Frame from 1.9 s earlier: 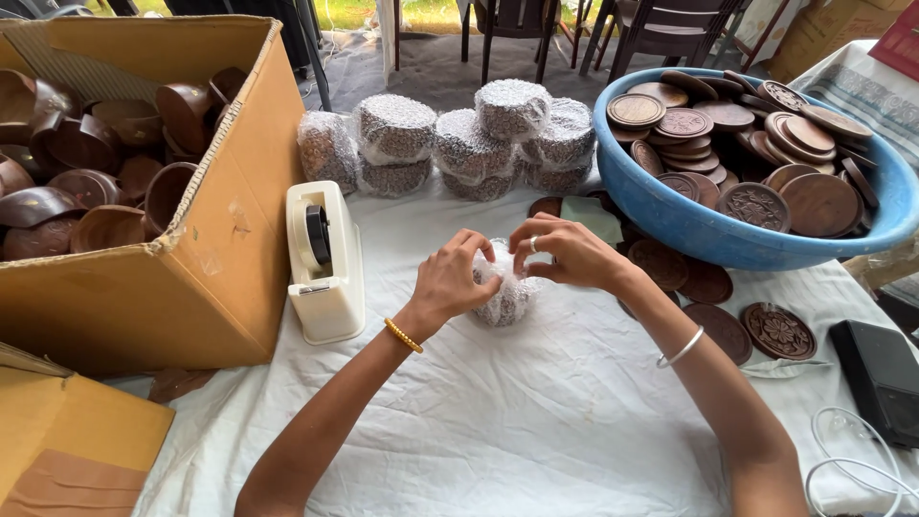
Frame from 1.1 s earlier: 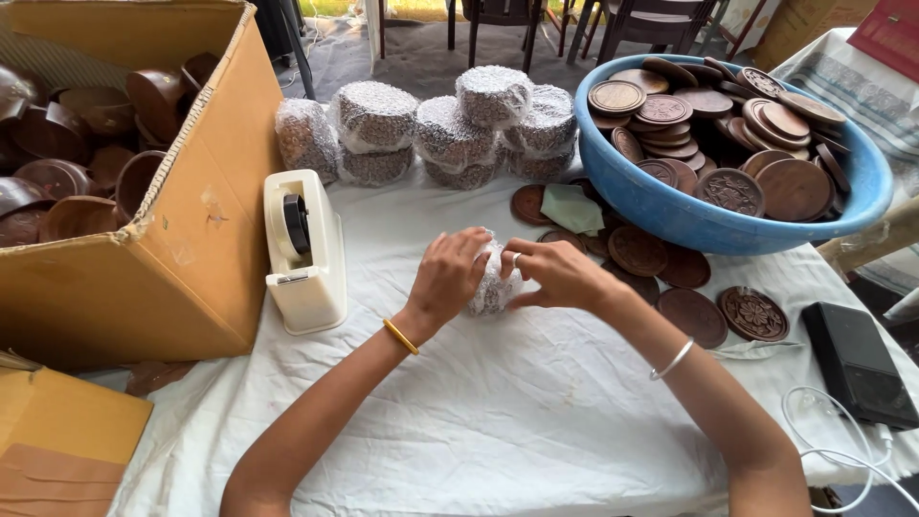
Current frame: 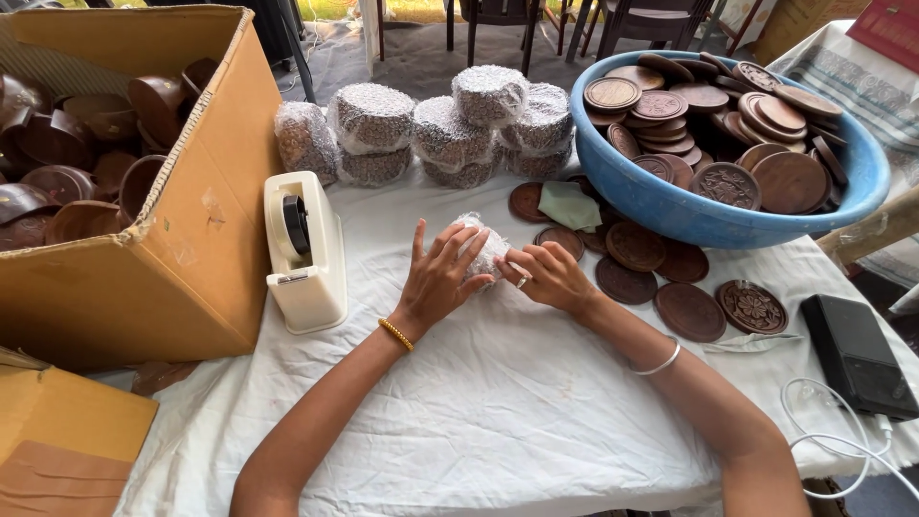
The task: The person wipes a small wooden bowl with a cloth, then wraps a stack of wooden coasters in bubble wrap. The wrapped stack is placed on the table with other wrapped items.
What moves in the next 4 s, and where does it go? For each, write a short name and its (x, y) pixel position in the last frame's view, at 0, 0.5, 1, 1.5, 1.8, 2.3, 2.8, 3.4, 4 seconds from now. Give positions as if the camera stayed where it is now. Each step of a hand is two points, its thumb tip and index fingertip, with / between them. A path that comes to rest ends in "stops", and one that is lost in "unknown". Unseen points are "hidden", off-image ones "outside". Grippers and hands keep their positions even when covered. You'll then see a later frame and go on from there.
left hand: (494, 278)/(484, 233) (492, 271)/(483, 233) (493, 288)/(489, 247) (495, 286)/(488, 245) (496, 287)/(490, 244) (496, 281)/(487, 245) (494, 276)/(488, 246) (494, 273)/(487, 246) (496, 289)/(507, 267)
right hand: (505, 270)/(494, 259) (373, 251)/(380, 241) (273, 261)/(287, 261) (289, 317)/(308, 315) (336, 321)/(356, 314) (488, 220)/(498, 237) (487, 238)/(502, 259) (488, 238)/(509, 259) (505, 244)/(516, 261)

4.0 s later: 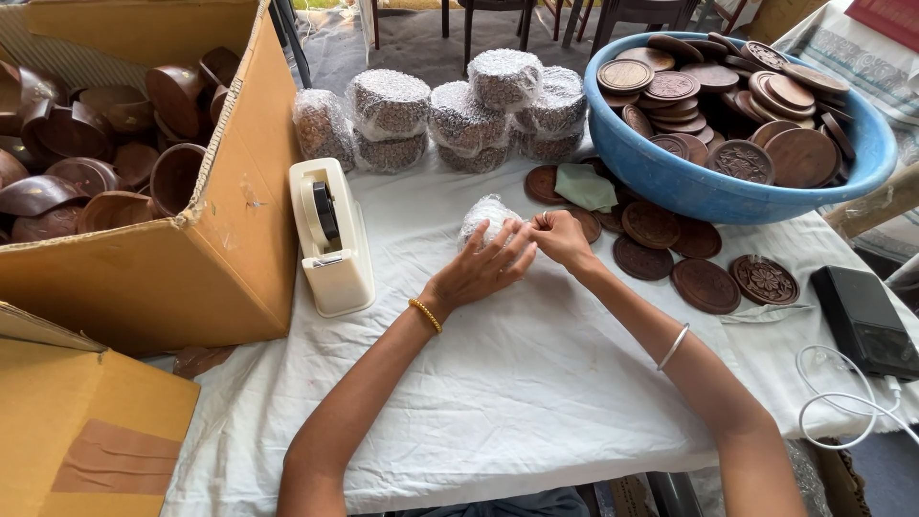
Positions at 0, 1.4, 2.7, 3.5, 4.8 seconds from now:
left hand: (519, 270)/(531, 248) (523, 272)/(502, 242) (460, 218)/(450, 222) (471, 241)/(487, 202) (510, 253)/(500, 214)
right hand: (524, 226)/(535, 242) (521, 249)/(533, 247) (524, 238)/(527, 187) (526, 200)/(525, 175) (331, 314)/(338, 323)

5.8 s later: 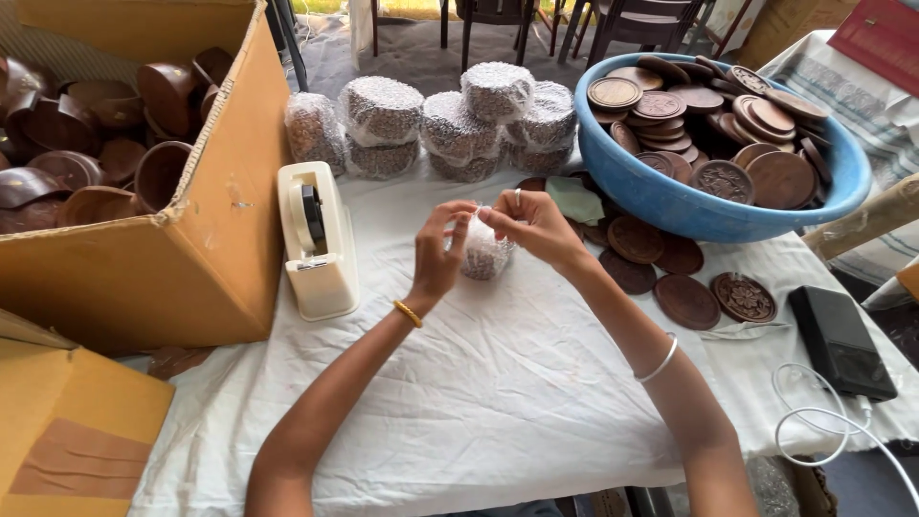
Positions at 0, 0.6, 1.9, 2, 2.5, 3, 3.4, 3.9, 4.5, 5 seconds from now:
left hand: (466, 214)/(473, 210) (496, 220)/(480, 183) (477, 204)/(478, 195) (473, 202)/(476, 196) (472, 209)/(471, 213) (475, 222)/(474, 222) (476, 225)/(459, 212) (471, 226)/(470, 221) (459, 208)/(463, 212) (452, 185)/(446, 186)
right hand: (483, 219)/(492, 231) (492, 206)/(505, 223) (492, 211)/(517, 224) (496, 213)/(515, 225) (500, 222)/(518, 231) (502, 232)/(530, 234) (511, 230)/(523, 237) (529, 250)/(516, 232) (521, 218)/(513, 209) (482, 280)/(466, 214)

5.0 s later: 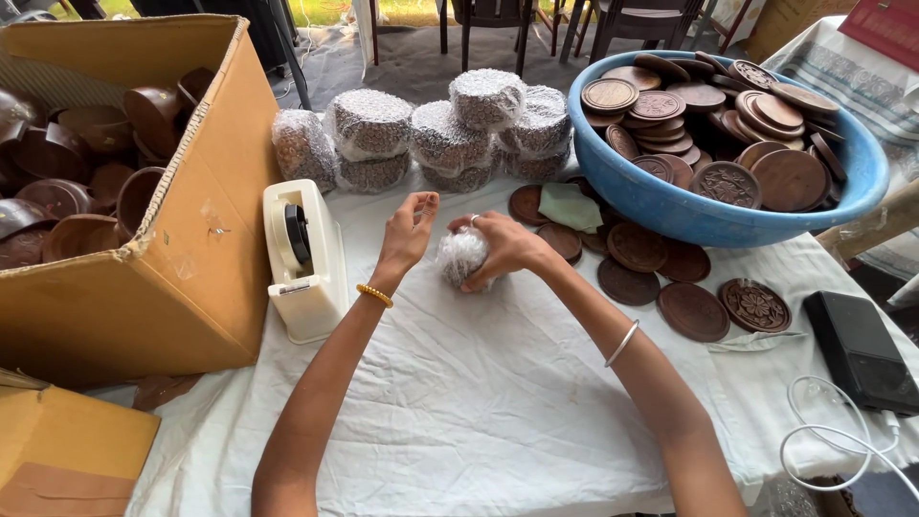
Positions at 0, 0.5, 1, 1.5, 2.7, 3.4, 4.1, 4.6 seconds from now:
bubble-wrapped round wooden bundle: (468, 258) (471, 198) (451, 205) (464, 210) (415, 87) (418, 87) (423, 93) (423, 93)
left hand: (436, 197)/(431, 198) (487, 250)/(431, 162) (477, 240)/(427, 182) (459, 221)/(459, 221) (419, 68)/(382, 84) (446, 113)/(426, 61) (443, 135)/(425, 50) (175, 85)/(136, 58)
right hand: (469, 293)/(452, 225) (503, 173)/(462, 180) (479, 183)/(452, 194) (491, 182)/(481, 196) (438, 245)/(442, 236) (441, 244)/(445, 236) (443, 243)/(446, 236) (441, 254)/(444, 246)

